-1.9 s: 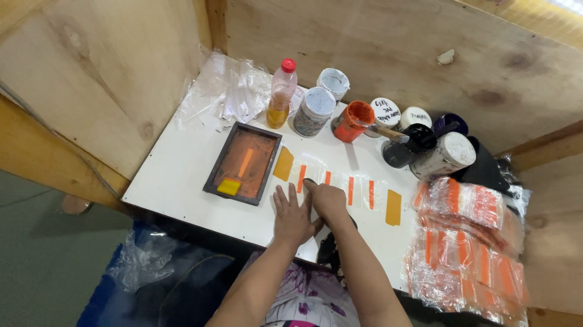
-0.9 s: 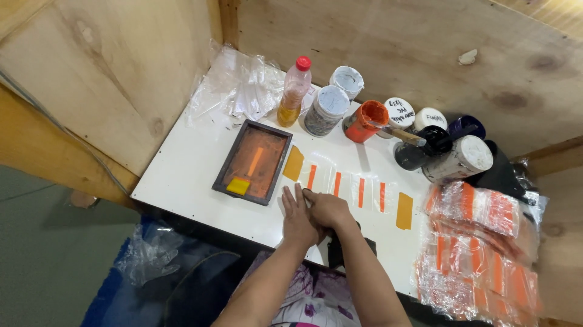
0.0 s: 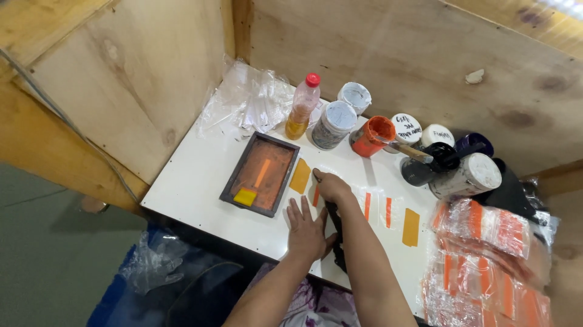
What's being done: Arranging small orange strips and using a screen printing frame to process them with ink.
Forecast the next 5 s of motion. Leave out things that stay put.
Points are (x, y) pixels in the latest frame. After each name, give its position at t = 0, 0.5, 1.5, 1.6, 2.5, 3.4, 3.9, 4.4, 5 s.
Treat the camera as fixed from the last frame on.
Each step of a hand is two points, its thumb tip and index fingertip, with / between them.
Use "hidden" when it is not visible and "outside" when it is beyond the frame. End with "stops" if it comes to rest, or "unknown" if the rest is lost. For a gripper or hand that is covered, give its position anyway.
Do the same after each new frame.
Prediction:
black floral cloth: (337, 234) (361, 260) (341, 248) stops
left hand: (339, 234)/(324, 208) (330, 237)/(327, 205) (300, 202)/(296, 192) (301, 203)/(297, 194) (311, 191)/(307, 190) (307, 189)/(306, 190) (308, 194)/(298, 188) (307, 192)/(301, 185) (313, 181)/(309, 172)
right hand: (324, 184)/(314, 169) (333, 233)/(332, 231) (391, 225)/(400, 224) (394, 225)/(399, 224) (399, 224)/(400, 222) (402, 227)/(400, 225) (399, 226)/(398, 223) (403, 227)/(402, 223) (402, 218)/(402, 213)

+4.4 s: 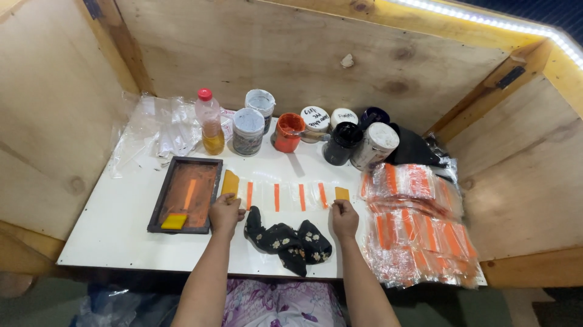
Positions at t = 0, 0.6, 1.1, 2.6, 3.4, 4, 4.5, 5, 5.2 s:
black floral cloth: (288, 242) (288, 242) (288, 242) (286, 240) (269, 210) (269, 175) (311, 177) (317, 206) (299, 209)
clear plastic strip with orange stripes: (288, 197) (288, 195) (333, 200) hidden hidden hidden hidden hidden hidden
left hand: (239, 200)/(233, 196) (242, 188)/(237, 181) (288, 189)/(284, 182) (296, 241)/(288, 223) (269, 218)/(265, 199) (272, 179)/(262, 167) (311, 180)/(308, 167) (317, 214)/(317, 197) (298, 220)/(294, 199)
right hand: (336, 205)/(335, 202) (333, 197)/(333, 193) (389, 200)/(387, 193) (307, 234)/(304, 225) (269, 215)/(267, 202) (272, 175)/(266, 167) (310, 181)/(309, 170) (315, 212)/(317, 199) (295, 218)/(296, 202)

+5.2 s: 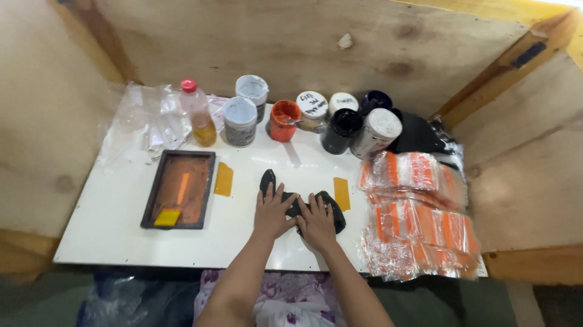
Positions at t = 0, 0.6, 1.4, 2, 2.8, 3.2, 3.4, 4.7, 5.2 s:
black floral cloth: (301, 205) (249, 223) (292, 206) (217, 196) (121, 189) stops
blank clear plastic strip: hidden hidden hidden hidden hidden hidden (143, 117) (273, 197) (293, 182)
left hand: (299, 218)/(296, 196) (252, 241)/(242, 215) (299, 207)/(287, 190) (217, 187)/(225, 187) (164, 152)/(166, 152) (162, 138)/(163, 138) (160, 130)/(163, 135) (260, 213)/(258, 197) (250, 197)/(252, 202)
right hand: (297, 215)/(298, 198) (248, 239)/(245, 218) (294, 213)/(288, 199) (226, 200)/(220, 188) (198, 160)/(196, 153) (221, 156)/(218, 148) (229, 157)/(227, 151) (291, 183)/(295, 178) (330, 185)/(338, 178)

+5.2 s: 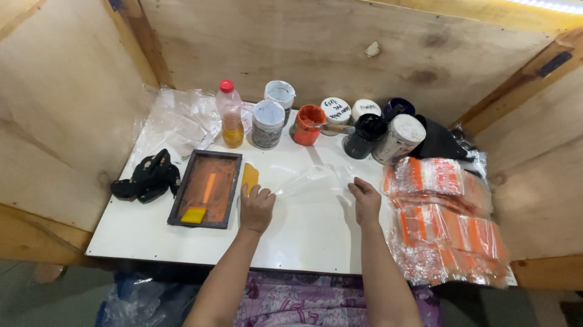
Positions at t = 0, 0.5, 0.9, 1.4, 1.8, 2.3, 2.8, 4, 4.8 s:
screen printing frame: (207, 188) (207, 188) (207, 188) (207, 188) (207, 188) (207, 188) (207, 188) (226, 195) (348, 194)
left hand: (270, 195)/(271, 200) (280, 207)/(273, 200) (280, 204)/(269, 195) (279, 205)/(267, 200) (280, 205)/(268, 196) (279, 204)/(267, 197) (280, 203)/(269, 189) (207, 216)/(190, 212) (328, 225)/(325, 204)
right hand: (349, 185)/(356, 179) (349, 202)/(353, 199) (342, 209)/(348, 208) (341, 208)/(347, 208) (343, 208)/(351, 206) (344, 207)/(351, 208) (346, 206)/(359, 196) (253, 215)/(253, 203) (371, 223)/(367, 218)

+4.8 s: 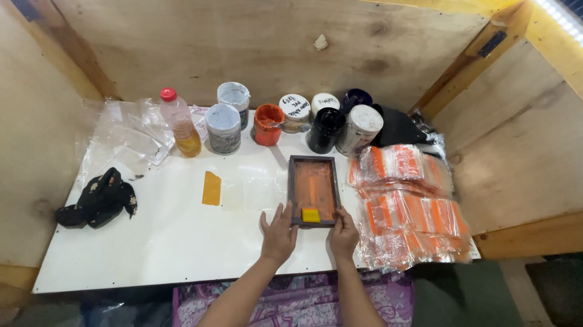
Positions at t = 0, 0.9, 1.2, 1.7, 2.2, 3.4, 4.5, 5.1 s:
yellow squeegee: (311, 215) (311, 215) (313, 220) (312, 214) (323, 204) (317, 179) (309, 208) (312, 176)
left hand: (297, 225)/(292, 204) (301, 231)/(295, 215) (305, 232)/(303, 217) (302, 233)/(301, 225) (301, 233)/(300, 227) stops
right hand: (339, 217)/(335, 212) (334, 215)/(338, 212) (314, 223)/(320, 216) (318, 217)/(318, 211) (328, 208)/(329, 204) (322, 182)/(324, 179) (320, 216)/(317, 214) (326, 198)/(311, 181)

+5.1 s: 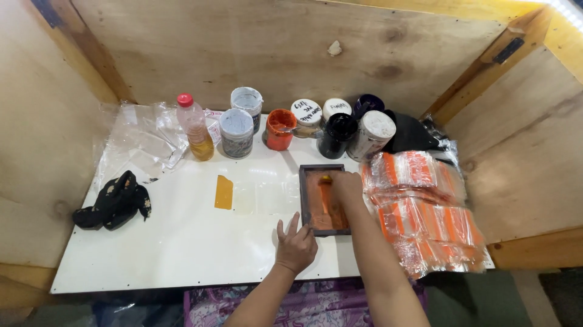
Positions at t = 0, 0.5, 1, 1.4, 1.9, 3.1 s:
yellow squeegee: (326, 180) (323, 193) (326, 220) (342, 205) (330, 213) (319, 222)
right hand: (339, 202)/(324, 185) (337, 204)/(331, 200) (338, 222)/(334, 226) (342, 210)/(344, 208) (334, 221)/(333, 223) (324, 225)/(325, 222)

